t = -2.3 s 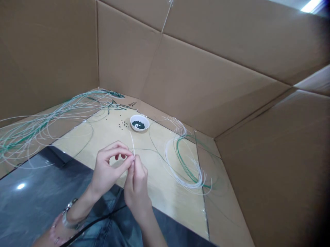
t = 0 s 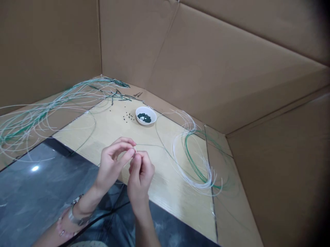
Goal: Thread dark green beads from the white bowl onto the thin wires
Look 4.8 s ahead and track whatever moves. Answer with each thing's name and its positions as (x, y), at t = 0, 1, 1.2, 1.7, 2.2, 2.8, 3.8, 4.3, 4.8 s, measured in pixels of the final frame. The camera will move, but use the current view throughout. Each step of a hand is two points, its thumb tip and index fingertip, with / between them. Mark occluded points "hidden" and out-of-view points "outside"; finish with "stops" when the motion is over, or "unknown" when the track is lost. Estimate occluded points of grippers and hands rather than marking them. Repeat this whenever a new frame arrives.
green and white thin wire pair: (136, 152) (154, 144) (156, 141) (200, 139) (187, 127) (188, 128) (192, 127) (188, 136) (187, 133)
left hand: (133, 149)/(134, 152) (117, 111)/(115, 110) (130, 101)/(128, 103) (205, 96)/(201, 97) (196, 80)/(193, 81) (193, 80)/(189, 82) (196, 83)/(192, 89) (154, 109)/(152, 110) (150, 118)/(149, 116)
right hand: (136, 155)/(129, 161) (150, 98)/(150, 107) (158, 91)/(157, 98) (230, 93)/(236, 88) (194, 93)/(196, 90) (196, 97)/(201, 93) (198, 97)/(202, 90) (222, 89)/(219, 93) (219, 87)/(218, 91)

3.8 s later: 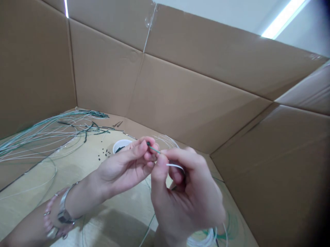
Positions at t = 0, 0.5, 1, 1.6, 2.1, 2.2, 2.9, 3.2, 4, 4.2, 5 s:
green and white thin wire pair: (152, 221) (154, 219) (153, 215) (155, 212) (153, 214) (152, 216) (151, 222) (151, 220) (151, 219) (151, 218) (148, 216)
dark green bead: hidden hidden hidden hidden (144, 138) (144, 139) (146, 145) stops
left hand: (151, 145)/(151, 145) (130, 143)/(128, 144) (128, 152)/(127, 148) (141, 137)/(139, 138) (144, 140)/(144, 135) (144, 140)/(143, 135) (149, 146)/(146, 142) stops
right hand: (159, 155)/(159, 153) (183, 142)/(181, 147) (180, 139)/(179, 145) (169, 140)/(169, 142) (159, 148)/(159, 151) (159, 150)/(160, 154) (157, 151)/(154, 150) (159, 152)/(156, 151) (159, 152)/(156, 150) (158, 153)/(154, 150) (158, 152)/(145, 146)

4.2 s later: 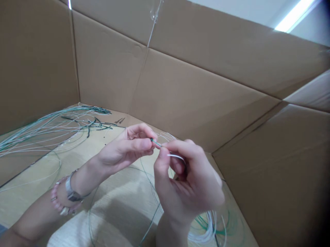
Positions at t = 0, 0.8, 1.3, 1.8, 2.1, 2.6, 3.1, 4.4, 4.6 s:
green and white thin wire pair: (156, 211) (153, 209) (157, 210) (158, 212) (159, 212) (163, 219) (148, 220) (148, 193) (150, 194)
left hand: (155, 142)/(151, 136) (153, 142)/(152, 137) (154, 140)/(150, 135) (154, 144)/(154, 137) (154, 143)/(153, 137) (153, 144)/(156, 143) (151, 135)/(151, 139) unknown
right hand: (163, 149)/(160, 145) (164, 148)/(151, 141) (163, 142)/(159, 144) (163, 145)/(156, 153) (163, 145)/(157, 151) (160, 146)/(155, 150) (151, 142)/(150, 142) (146, 125)/(148, 133) (145, 127)/(146, 134)

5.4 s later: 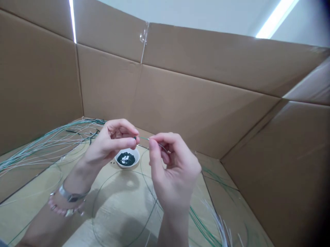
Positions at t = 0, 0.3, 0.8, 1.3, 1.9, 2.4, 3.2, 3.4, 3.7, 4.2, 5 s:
green and white thin wire pair: (154, 206) (154, 204) (147, 219) (134, 223) (137, 225) (137, 224) (139, 224) (140, 224) (143, 219) (141, 214) (144, 209)
dark green bead: (135, 138) (135, 142) (132, 142) (131, 145) (131, 146) (131, 147) (135, 149) (138, 148) (136, 148) (134, 147) (134, 152)
left hand: (139, 143)/(136, 135) (140, 147)/(136, 139) (136, 149)/(129, 139) (137, 152)/(131, 142) (136, 151)/(132, 145) (135, 153)/(132, 146) (137, 152)/(136, 148) (136, 149)/(137, 149) (135, 150)/(140, 150) (134, 149)/(136, 142) (132, 152)/(138, 150)
right hand: (152, 141)/(151, 144) (151, 144)/(149, 146) (145, 151)/(142, 152) (145, 152)/(138, 152) (144, 153)/(135, 156) (143, 154)/(136, 157) (144, 154)/(136, 156) (144, 151)/(136, 155) (142, 151)/(136, 153) (141, 149)/(134, 154) (144, 158)/(147, 145)

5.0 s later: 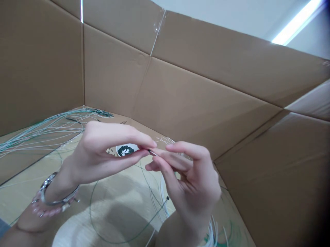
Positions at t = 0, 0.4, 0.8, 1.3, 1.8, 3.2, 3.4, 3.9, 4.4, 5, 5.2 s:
green and white thin wire pair: (161, 209) (163, 210) (161, 212) (157, 209) (156, 209) (144, 186) (144, 190) (144, 194) (158, 210) (171, 213) (178, 209)
dark green bead: (167, 199) (166, 201) (166, 204) (161, 201) (161, 202) (148, 167) (149, 178) hidden hidden hidden (185, 195)
dark green bead: (168, 197) (167, 199) (166, 202) (162, 200) (162, 201) (148, 162) (150, 177) hidden hidden hidden (185, 193)
dark green bead: (149, 151) (147, 155) (144, 155) hidden hidden (148, 160) (150, 175) hidden hidden hidden (186, 191)
left hand: (145, 151)/(154, 150) (144, 152)/(153, 157) (143, 152)/(151, 162) (143, 150)/(147, 159) (142, 150)/(147, 160) (131, 131)/(135, 134) (141, 132)/(140, 133) (143, 132)/(140, 121) (107, 151)/(107, 148) (129, 127)/(128, 126) (171, 134)/(170, 136)
right hand: (156, 157)/(165, 146) (156, 159)/(157, 161) (153, 160)/(154, 155) (154, 156)/(154, 148) (154, 158)/(152, 151) (145, 148)/(148, 140) (144, 133)/(142, 137) (147, 131)/(147, 139) (156, 138)/(154, 147) (165, 145)/(161, 150) (186, 146)/(185, 150)

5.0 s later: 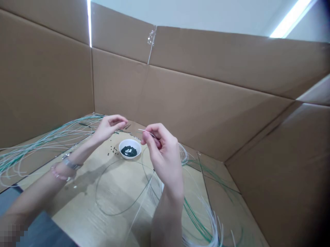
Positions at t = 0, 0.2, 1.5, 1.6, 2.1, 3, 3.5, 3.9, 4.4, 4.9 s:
green and white thin wire pair: (148, 182) (150, 175) (133, 171) (133, 170) (134, 171) (135, 172) stops
dark green bead: hidden hidden (135, 127) (135, 128) (137, 128) (138, 129) (138, 129) (138, 130) (137, 130) (141, 132)
left hand: (127, 125)/(127, 125) (148, 122)/(148, 124) (137, 132)/(136, 122) (137, 133)/(136, 123) (140, 133)/(137, 123) (139, 131)/(137, 123) (138, 133)/(137, 121) (138, 134)/(137, 124) (138, 133)/(137, 123) (138, 133)/(140, 128)
right hand: (146, 132)/(144, 136) (160, 130)/(159, 133) (146, 137)/(143, 130) (145, 138)/(142, 129) (147, 137)/(144, 130) (146, 138)/(141, 134) (146, 140)/(141, 133) (146, 139)/(140, 132) (147, 139)/(141, 132) (145, 136)/(137, 132)

